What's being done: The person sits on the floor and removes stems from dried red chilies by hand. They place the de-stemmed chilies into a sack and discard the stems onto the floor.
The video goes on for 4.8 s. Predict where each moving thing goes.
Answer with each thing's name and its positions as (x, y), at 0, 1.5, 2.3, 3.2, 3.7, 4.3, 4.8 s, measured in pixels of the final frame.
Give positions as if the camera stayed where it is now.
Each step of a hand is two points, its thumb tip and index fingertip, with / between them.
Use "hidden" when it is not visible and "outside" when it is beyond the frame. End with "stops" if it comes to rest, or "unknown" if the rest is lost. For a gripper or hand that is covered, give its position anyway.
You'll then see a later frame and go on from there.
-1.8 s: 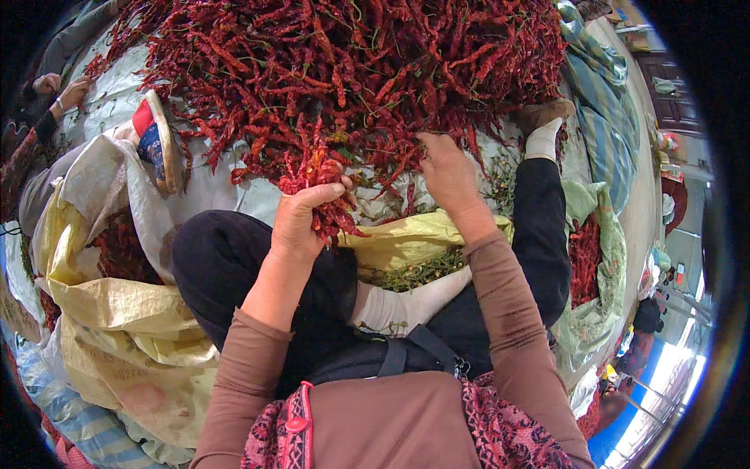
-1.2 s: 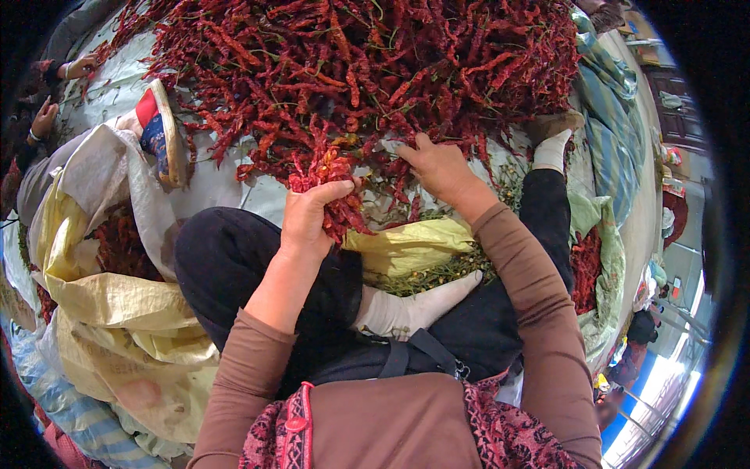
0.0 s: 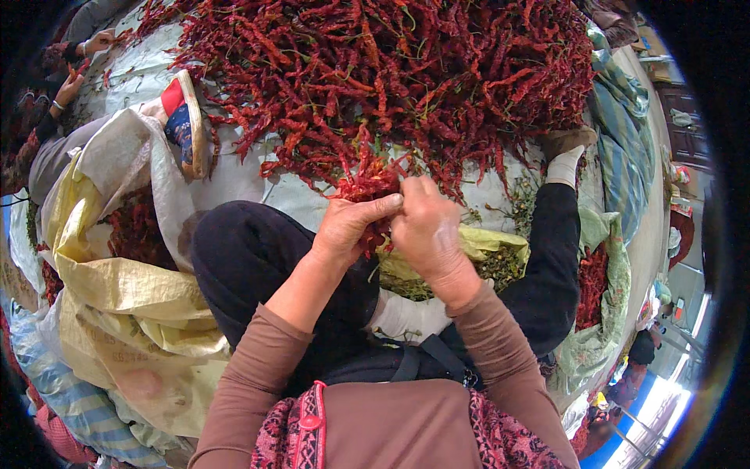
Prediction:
bunch of dried red chilies: (368, 193) (348, 191) (338, 202) (361, 232) (371, 252) (457, 226) hidden
left hand: (396, 195)/(395, 184) (371, 181)/(366, 171) (321, 161)/(325, 157) (379, 224)/(374, 206) (393, 255)/(393, 235) (470, 195)/(471, 186) (594, 285)/(577, 290)
right hand: (394, 202)/(406, 199) (376, 220)/(378, 224) (397, 217)/(395, 215) (391, 242)/(390, 227) (412, 231)/(411, 235) (400, 279)/(395, 283) (394, 271)/(387, 264)

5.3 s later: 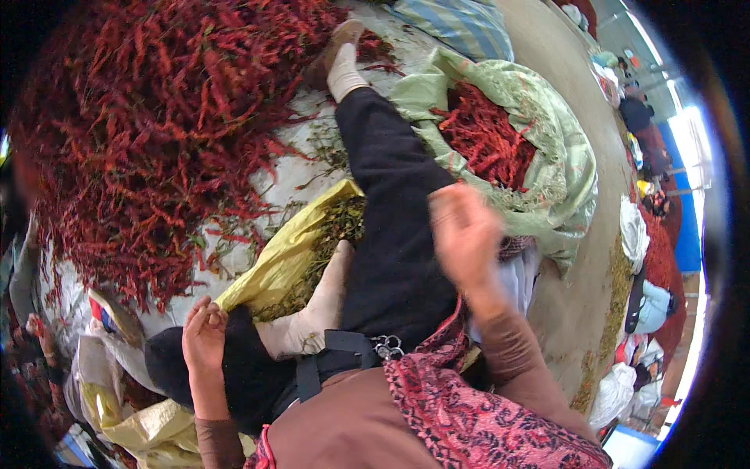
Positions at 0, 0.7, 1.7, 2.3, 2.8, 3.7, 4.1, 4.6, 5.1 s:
small dried chili: hidden (235, 240) (255, 276) (220, 321) (146, 360) hidden hidden hidden hidden
bunch of dried red chilies: hidden hidden hidden hidden hidden hidden hidden (246, 274) (199, 261)
left hand: (204, 309)/(207, 297) (235, 243)/(225, 236) (257, 293)/(254, 291) (224, 317)/(233, 316) (131, 362)/(128, 352) (208, 274)/(213, 272) (218, 273)/(222, 270) (247, 278)/(246, 276) (214, 252)/(215, 251)
right hand: (440, 203)/(441, 199) (571, 129)/(576, 123) (266, 282)/(269, 287) (274, 289)/(274, 295) (265, 271)/(260, 269) (222, 278)/(226, 271) (212, 276)/(205, 271) (248, 256)/(250, 257) (258, 231)/(264, 224)

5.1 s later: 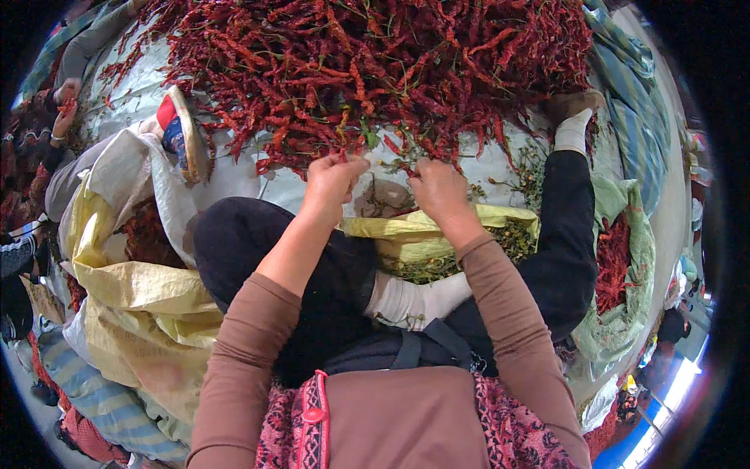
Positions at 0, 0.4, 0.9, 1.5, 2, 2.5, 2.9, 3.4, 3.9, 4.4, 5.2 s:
bunch of dried red chilies: (341, 158) (371, 166) (392, 190) (332, 160) (341, 159) (362, 164) (361, 177) (346, 164) (378, 183) (379, 176) (364, 161)
left hand: (368, 164)/(368, 162) (389, 170)/(390, 174) (392, 191)/(397, 182) (361, 162)/(361, 159) (364, 165)/(365, 162) (386, 166)/(382, 172) (367, 154)/(374, 154) (361, 160)/(371, 155) (398, 187)/(403, 185) (398, 172)/(402, 175) (393, 165)/(392, 167)
right hand: (415, 176)/(423, 174) (402, 182)/(403, 178) (412, 189)/(413, 195) (404, 179)/(411, 182) (398, 173)/(406, 172) (389, 184)/(390, 191) (452, 188)/(450, 185) (426, 184)/(423, 178) (443, 169)/(437, 166) (409, 174)/(412, 175) (431, 181)/(446, 184)

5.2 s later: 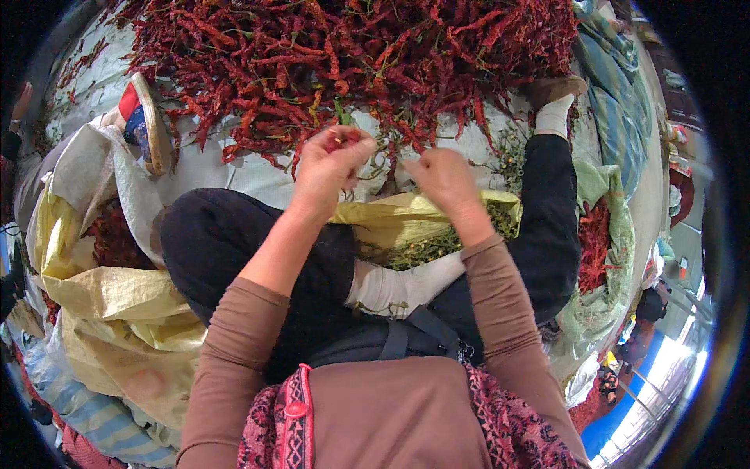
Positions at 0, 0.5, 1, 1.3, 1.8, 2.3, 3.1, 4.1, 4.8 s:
bunch of dried red chilies: (340, 143) (358, 163) (375, 169) (375, 171) (333, 151) (349, 161) (380, 177) (334, 154) (339, 154)
left hand: (372, 148)/(371, 149) (371, 151)/(372, 158) (370, 175)/(374, 165) (365, 179)/(365, 174) (355, 139)/(356, 148) (371, 161)/(370, 165) (394, 190)/(390, 192) (367, 151)/(360, 155) (362, 146)/(359, 153)
right hand: (410, 163)/(425, 166) (373, 183)/(374, 185) (398, 167)/(392, 161) (384, 168)/(391, 167) (409, 167)/(419, 161) (419, 169)/(421, 166) (408, 193)/(412, 187) (401, 153)/(409, 149) (417, 134)/(436, 139)

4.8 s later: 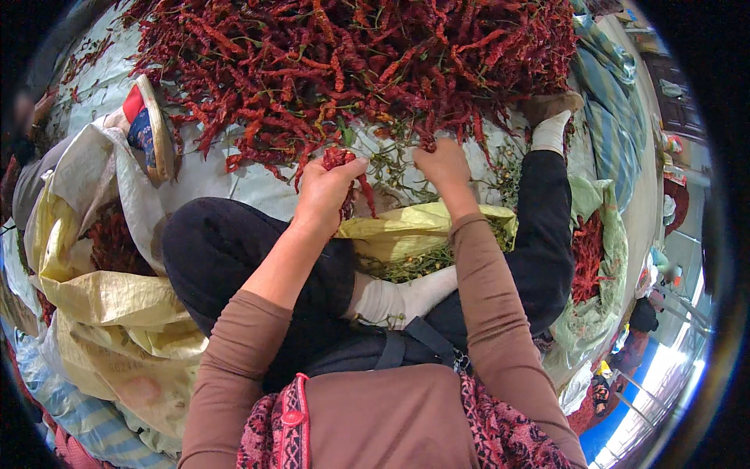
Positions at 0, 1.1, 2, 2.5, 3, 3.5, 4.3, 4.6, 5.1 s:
bunch of dried red chilies: (341, 168) (366, 184) (358, 177) (385, 190) (383, 195) (374, 193) (365, 192) (366, 193) (361, 189)
left hand: (364, 161)/(361, 167) (395, 193)/(394, 190) (390, 183)/(388, 182) (410, 202)/(401, 208) (393, 209)/(389, 208) (395, 206)/(392, 200) (388, 175)/(386, 173) (387, 176)/(387, 180) (374, 165)/(371, 166)
right hand: (416, 149)/(434, 154) (398, 166)/(396, 169) (408, 171)/(404, 176) (400, 165)/(394, 172) (424, 164)/(421, 173) (402, 185)/(409, 193) (398, 200)/(390, 201) (397, 196)/(391, 197) (395, 181)/(389, 184)

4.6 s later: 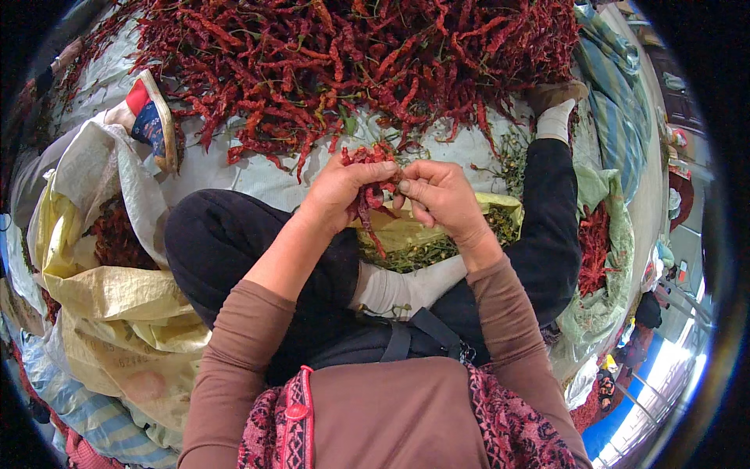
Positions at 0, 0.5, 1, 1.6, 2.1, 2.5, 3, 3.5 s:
bunch of dried red chilies: (369, 182) (364, 178) (342, 156) (337, 164) (342, 164) (346, 166) (355, 174) (375, 179)
left hand: (391, 165)/(391, 168) (377, 153)/(374, 155) (362, 147)/(357, 143) (361, 145)/(356, 143) (359, 144)/(356, 143) (365, 152)/(362, 143) (371, 167)/(373, 157) (394, 176)/(394, 173)
right hand: (401, 185)/(394, 186) (398, 169)/(392, 172) (428, 176)/(428, 165) (395, 158)/(396, 150) (424, 181)/(420, 170) (423, 155)/(425, 145) (406, 192)/(412, 186) (408, 183)/(409, 178)

